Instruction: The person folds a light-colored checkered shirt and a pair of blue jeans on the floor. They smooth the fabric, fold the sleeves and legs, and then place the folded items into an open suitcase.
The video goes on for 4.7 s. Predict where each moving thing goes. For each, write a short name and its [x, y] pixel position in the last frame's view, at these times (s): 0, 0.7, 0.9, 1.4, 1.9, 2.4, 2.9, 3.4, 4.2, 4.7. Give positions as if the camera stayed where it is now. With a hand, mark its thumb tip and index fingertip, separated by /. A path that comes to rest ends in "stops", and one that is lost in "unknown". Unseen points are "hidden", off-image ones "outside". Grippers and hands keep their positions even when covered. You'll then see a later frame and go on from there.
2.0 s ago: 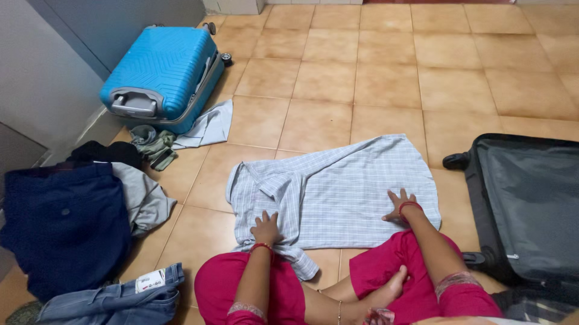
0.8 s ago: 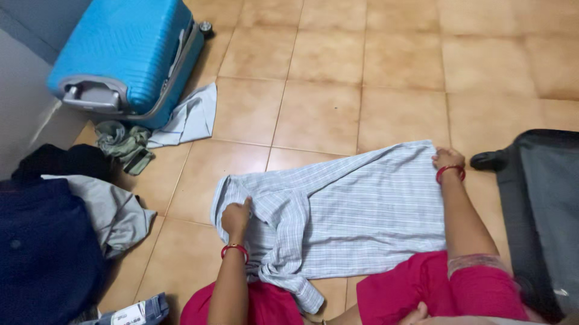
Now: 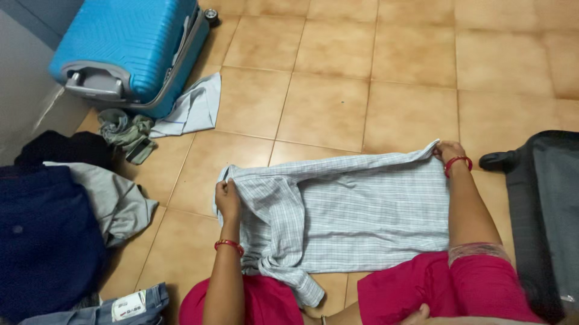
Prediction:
left hand: [230, 179]/[230, 184] [221, 181]/[220, 187] [231, 205]/[224, 211] [238, 195]/[227, 199] [212, 184]/[217, 186] [235, 181]/[211, 169] [260, 191]/[250, 176] [261, 198]/[250, 178] [263, 189]/[249, 177] [257, 188]/[245, 176]
right hand: [434, 137]/[430, 140] [455, 157]/[468, 145] [455, 193]/[461, 179] [442, 183]/[446, 179] [473, 173]/[477, 165] [435, 167]/[439, 153] [439, 170]/[440, 155] [429, 166]/[439, 151] [426, 154]/[444, 141] [404, 175]/[419, 157]

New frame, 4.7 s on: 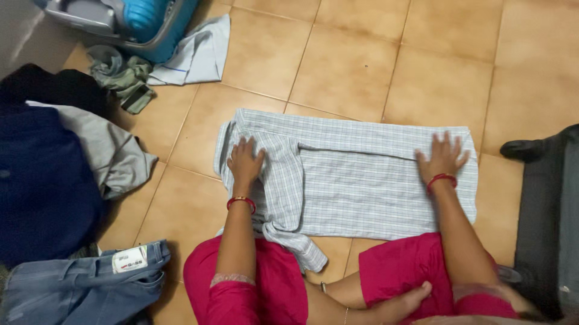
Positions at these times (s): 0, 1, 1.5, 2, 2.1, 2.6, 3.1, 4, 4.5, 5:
light checkered shirt: [346, 179] [343, 201] [345, 200] [344, 204] [343, 203] [337, 201] [333, 201] [342, 184] [347, 184] [347, 184]
left hand: [264, 152]/[252, 139] [264, 212]/[260, 201] [262, 211]/[258, 202] [247, 182]/[252, 173] [248, 179]/[256, 167] [258, 170]/[259, 167] [246, 172]/[245, 169] [247, 170]/[246, 167] [291, 179]/[291, 170] [312, 210]/[321, 200]
right hand: [416, 151]/[435, 134] [323, 250]/[320, 252] [324, 248]/[318, 247] [384, 250]/[385, 244] [406, 249]/[405, 245] [450, 248]/[464, 234] [433, 260]/[433, 249] [413, 191]/[416, 185] [386, 200]/[393, 186] [383, 201]/[391, 188]

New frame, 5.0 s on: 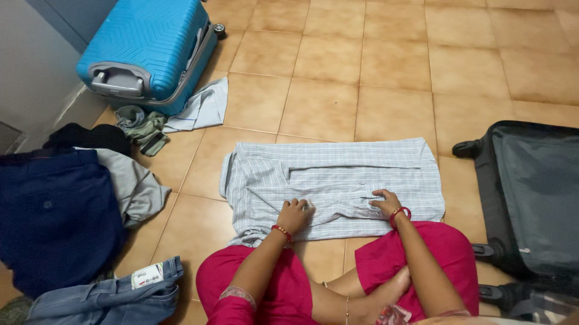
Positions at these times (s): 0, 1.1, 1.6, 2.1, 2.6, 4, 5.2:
left hand: [306, 217]/[313, 207] [308, 218]/[314, 206] [305, 216]/[311, 202] [306, 218]/[313, 204] [252, 195]/[254, 185] [277, 148]/[271, 131] [291, 172]/[289, 154]
right hand: [365, 200]/[370, 190] [366, 200]/[371, 190] [367, 200]/[371, 191] [366, 200]/[370, 190] [367, 200]/[368, 189] [373, 173]/[370, 154] [374, 160]/[377, 152]

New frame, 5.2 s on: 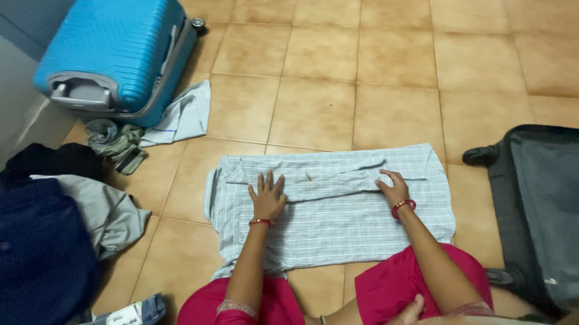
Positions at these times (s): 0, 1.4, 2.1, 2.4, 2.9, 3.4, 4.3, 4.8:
light checkered shirt: [330, 208] [333, 204] [333, 199] [333, 199] [326, 207] [328, 207] [326, 185] [328, 183]
left hand: [285, 196]/[282, 175] [275, 178]/[266, 163] [242, 224]/[235, 210] [238, 260]/[230, 256] [244, 262]/[239, 259] [246, 275]/[239, 278] [205, 176]/[186, 172] [222, 200]/[215, 201]
right hand: [378, 180]/[381, 170] [289, 181]/[294, 160] [363, 217]/[361, 206] [406, 220]/[404, 206] [427, 237]/[435, 229] [433, 236]/[435, 236] [423, 192]/[427, 187] [420, 199]/[427, 184]

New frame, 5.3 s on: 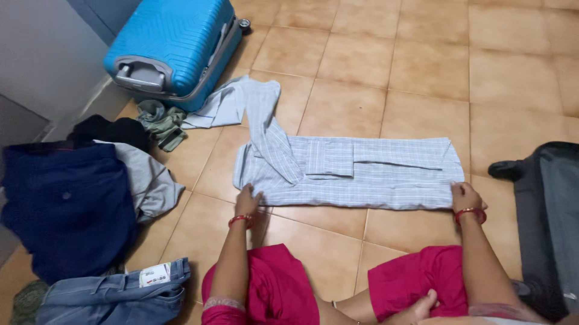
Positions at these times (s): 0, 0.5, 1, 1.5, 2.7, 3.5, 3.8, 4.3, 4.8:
light checkered shirt: [348, 173] [343, 173] [343, 171] [343, 171] [345, 174] [345, 181] [347, 198] [345, 204] [337, 203]
left hand: [265, 186]/[249, 177] [251, 188]/[244, 190] [248, 187]/[240, 189] [246, 183]/[240, 184] [248, 187]/[242, 190] [244, 212]/[230, 205] [233, 225]/[230, 225] [254, 223]/[245, 221] [253, 208]/[247, 203]
right hand: [446, 177]/[452, 180] [452, 174]/[455, 181] [448, 174]/[454, 177] [459, 182]/[464, 179] [442, 182]/[450, 187] [451, 205]/[445, 202] [449, 221]/[451, 219] [446, 223]/[449, 209] [374, 194]/[372, 186]

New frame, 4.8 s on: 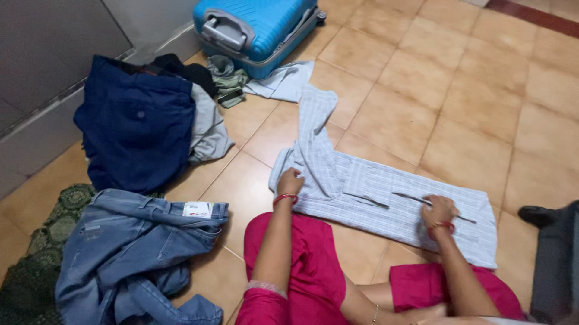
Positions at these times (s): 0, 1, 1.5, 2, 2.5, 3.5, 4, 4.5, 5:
light checkered shirt: [382, 200] [378, 201] [378, 198] [376, 189] [378, 194] [389, 206] [382, 201] [385, 200] [388, 202]
left hand: [304, 177]/[299, 172] [310, 177]/[301, 180] [303, 179]/[298, 182] [308, 172]/[306, 176] [303, 171]/[303, 167] [301, 179]/[300, 179] [298, 188]/[295, 185] [295, 190]/[293, 188] [293, 190]/[290, 190]
right hand: [422, 202]/[422, 194] [402, 161]/[394, 162] [362, 159]/[362, 154] [325, 132]/[321, 116] [391, 102]/[391, 99] [503, 121]/[501, 125] [443, 238]/[445, 233] [444, 245]/[448, 248] [446, 235]/[450, 231]

